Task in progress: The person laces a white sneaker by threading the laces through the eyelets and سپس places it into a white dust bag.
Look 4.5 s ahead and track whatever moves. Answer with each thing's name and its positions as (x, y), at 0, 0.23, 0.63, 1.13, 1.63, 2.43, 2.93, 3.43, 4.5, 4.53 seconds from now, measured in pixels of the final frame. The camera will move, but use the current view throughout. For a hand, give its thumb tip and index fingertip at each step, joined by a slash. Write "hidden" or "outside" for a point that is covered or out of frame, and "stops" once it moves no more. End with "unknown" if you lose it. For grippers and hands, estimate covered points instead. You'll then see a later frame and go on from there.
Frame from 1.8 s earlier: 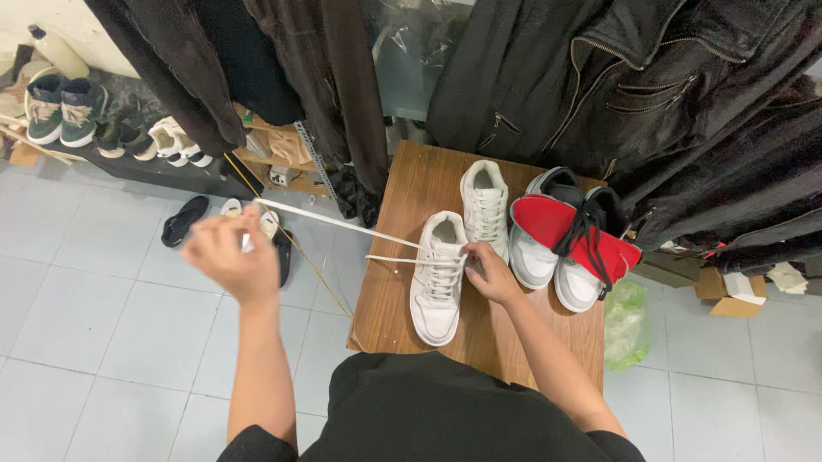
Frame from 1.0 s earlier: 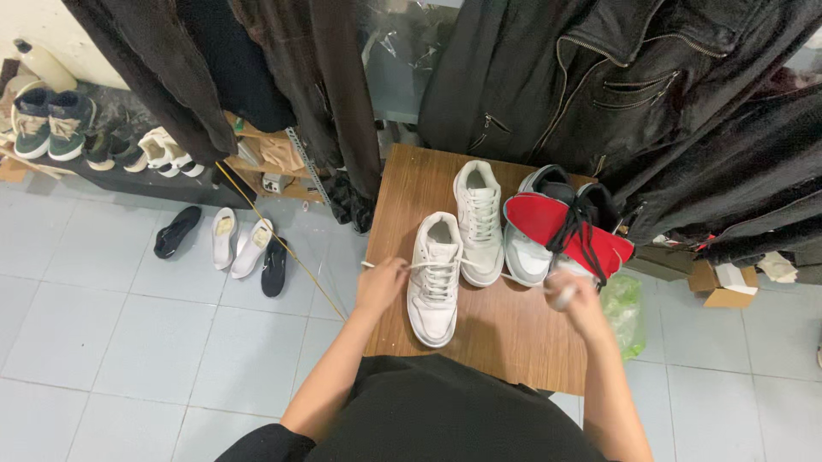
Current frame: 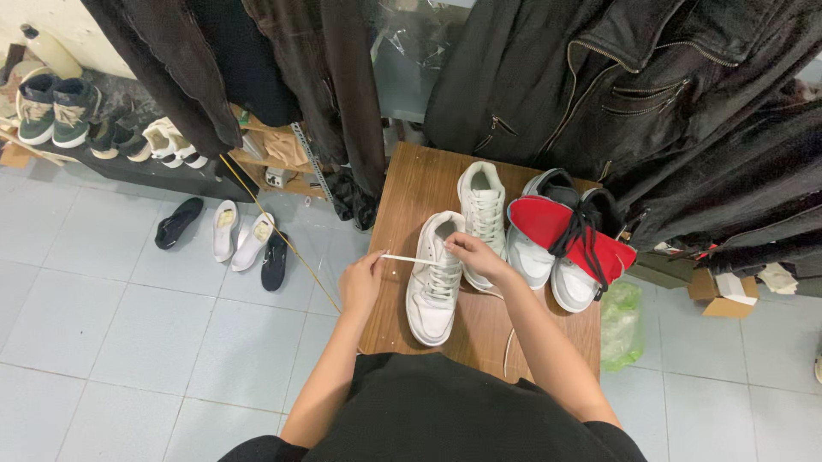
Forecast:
white shoelace: (417, 261) (415, 254) (403, 245) (409, 281) (397, 285) (414, 269) (424, 270) (425, 269) (462, 290) (462, 290)
left hand: (379, 260)/(383, 253) (371, 241)/(373, 230) (341, 213)/(342, 198) (401, 252)/(403, 242) (424, 265)/(425, 250) (423, 255)/(427, 248) (427, 255)/(428, 246) (425, 252)/(429, 249) (451, 252)/(444, 250) (453, 251)/(446, 249)
right hand: (446, 248)/(446, 252) (444, 249)/(445, 250) (435, 264)/(436, 260) (426, 308)/(414, 304) (404, 318)/(404, 307) (436, 264)/(436, 260) (439, 266)/(438, 261) (441, 265)/(444, 259) (507, 292)/(506, 285) (496, 290)/(496, 281)

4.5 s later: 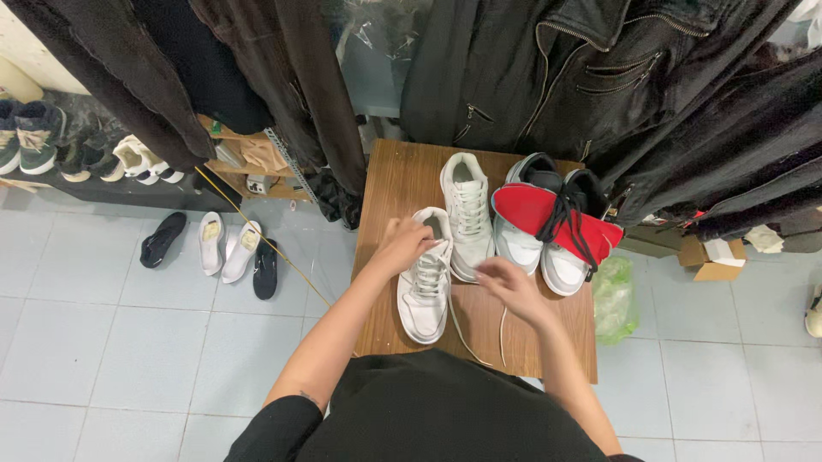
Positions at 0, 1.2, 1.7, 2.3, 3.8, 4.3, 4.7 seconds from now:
white shoelace: (447, 282) (445, 282) (415, 250) (431, 255) (448, 282) (458, 268) (450, 263)
left hand: (436, 244)/(428, 243) (443, 265)/(446, 258) (331, 224)/(345, 235) (306, 241)/(313, 224) (430, 309)/(431, 300) (438, 250)/(441, 239) (444, 254)/(447, 247)
right hand: (480, 279)/(480, 271) (452, 289)/(454, 281) (484, 273)/(484, 265) (495, 258)/(505, 273) (469, 246)/(470, 245) (463, 243)/(468, 240) (458, 248)/(462, 240)

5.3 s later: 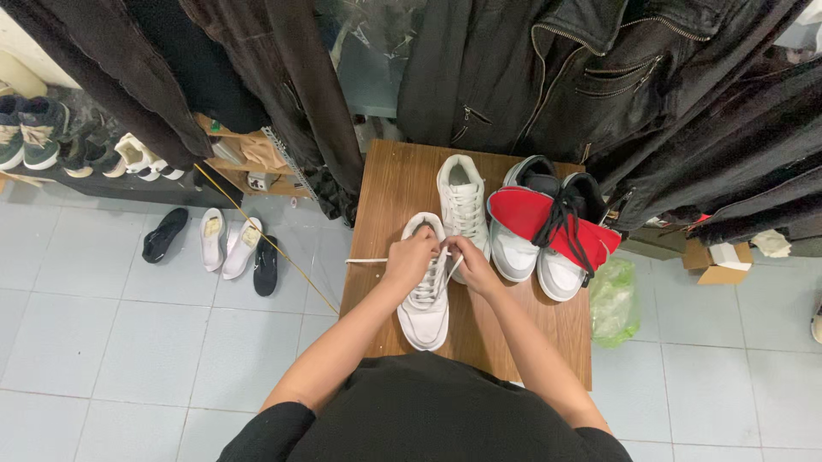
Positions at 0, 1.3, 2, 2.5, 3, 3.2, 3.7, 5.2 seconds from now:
white shoelace: (444, 268) (428, 262) (386, 239) (394, 250) (398, 285) (393, 288) (395, 289) (439, 236)
left hand: (434, 251)/(434, 253) (393, 283)/(392, 245) (327, 215)/(324, 202) (336, 224)/(335, 210) (396, 259)/(399, 249) (397, 257)/(398, 252) (402, 256)/(400, 252) (408, 263)/(411, 248)
right hand: (454, 251)/(447, 245) (537, 271)/(535, 290) (434, 262)/(431, 249) (435, 274)/(436, 270) (403, 331)/(396, 318) (394, 335)/(388, 322) (393, 339)/(389, 328) (527, 162)/(529, 165)

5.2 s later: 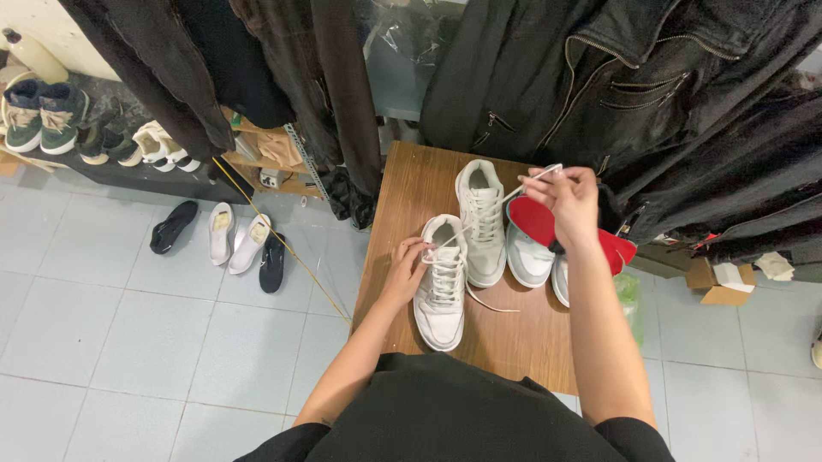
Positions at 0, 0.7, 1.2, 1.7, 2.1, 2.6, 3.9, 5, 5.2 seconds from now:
white shoelace: (462, 237) (448, 245) (446, 260) (447, 273) (447, 275) (450, 282) (451, 277) (437, 274) (434, 272)
left hand: (427, 262)/(430, 248) (434, 247)/(432, 244) (436, 248)/(439, 246) (439, 243)/(441, 243) (435, 245)/(436, 248) (443, 258)/(430, 261) (444, 282)/(444, 274) (443, 260)/(442, 249) (439, 253)/(438, 243)
right hand: (556, 170)/(557, 172) (488, 201)/(489, 203) (450, 239)/(450, 240) (455, 267)/(457, 254) (454, 267)/(459, 258) (457, 266)/(472, 250) (462, 274)/(458, 266) (447, 239)/(446, 243) (450, 238)/(449, 242)

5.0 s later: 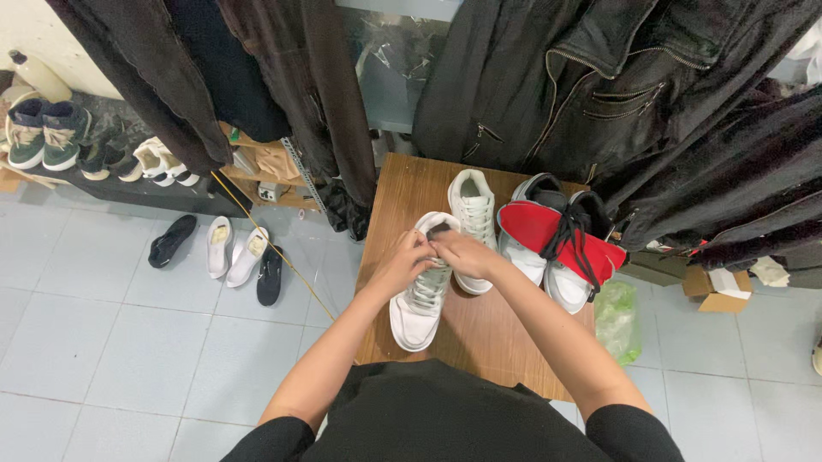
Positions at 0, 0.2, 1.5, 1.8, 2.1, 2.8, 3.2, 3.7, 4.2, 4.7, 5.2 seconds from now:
white sneaker: (421, 289) (417, 288) (422, 244) (428, 232) (452, 233) stops
white sneaker: (473, 223) (473, 223) (468, 242) (468, 239) (489, 266) stops
white shoelace: (426, 281) (423, 279) (446, 244) stops
white dust bag: hidden hidden outside outside outside outside outside outside (382, 1) (423, 149) (477, 223)
left hand: (432, 267)/(431, 257) (428, 261)/(427, 251) (440, 300)/(395, 245) (430, 290)/(398, 240) (427, 220)/(418, 197) (438, 38)/(426, 29) outside (367, 6)/(378, 2) (339, 96)/(349, 86) (364, 186)/(375, 175) (401, 206)/(366, 176)
right hand: (437, 247)/(436, 252) (439, 246)/(439, 250) (459, 288)/(485, 278) (458, 294)/(472, 274) (494, 229)/(487, 215) (460, 18)/outside outside outside outside (497, 180)/(479, 186) (522, 238)/(518, 238)

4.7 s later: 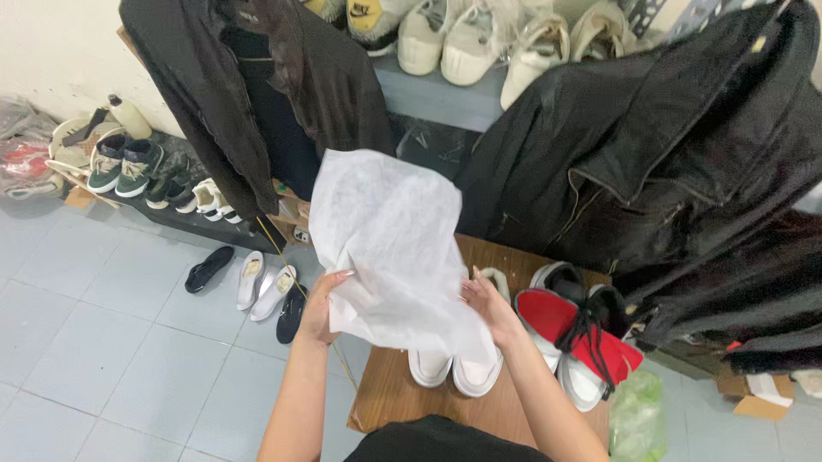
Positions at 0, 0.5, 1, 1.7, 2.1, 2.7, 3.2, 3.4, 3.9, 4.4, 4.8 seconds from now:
white sneaker: (430, 366) (430, 366) (430, 366) (430, 366) (430, 366) (430, 366) (430, 366) (430, 366) (433, 371) (445, 401) (447, 397)
white sneaker: (478, 370) (478, 370) (478, 370) (478, 370) (478, 370) (478, 370) (478, 370) (478, 370) (471, 357) (440, 430) (437, 434)
white dust bag: (392, 254) (440, 323) (445, 345) (408, 362) (461, 334) (442, 346) (407, 320) (390, 305) (384, 325) (433, 291) (433, 279)
left hand: (341, 275)/(355, 264) (377, 292)/(347, 263) (458, 368)/(458, 361) (460, 362)/(452, 347) (420, 357)/(429, 344) (397, 322)/(395, 306) (343, 272)/(341, 244) (329, 264)/(329, 233) (332, 286)/(334, 258) (396, 249)/(398, 204) (431, 306)/(451, 280)
right hand: (473, 273)/(457, 276) (493, 333)/(490, 332) (468, 342)/(472, 331) (451, 373)/(453, 348) (453, 332)/(452, 302) (412, 388)/(405, 352) (499, 302)/(490, 289) (490, 297)/(474, 288) (463, 317)/(458, 316) (486, 411)/(481, 403) (487, 391)/(511, 371)

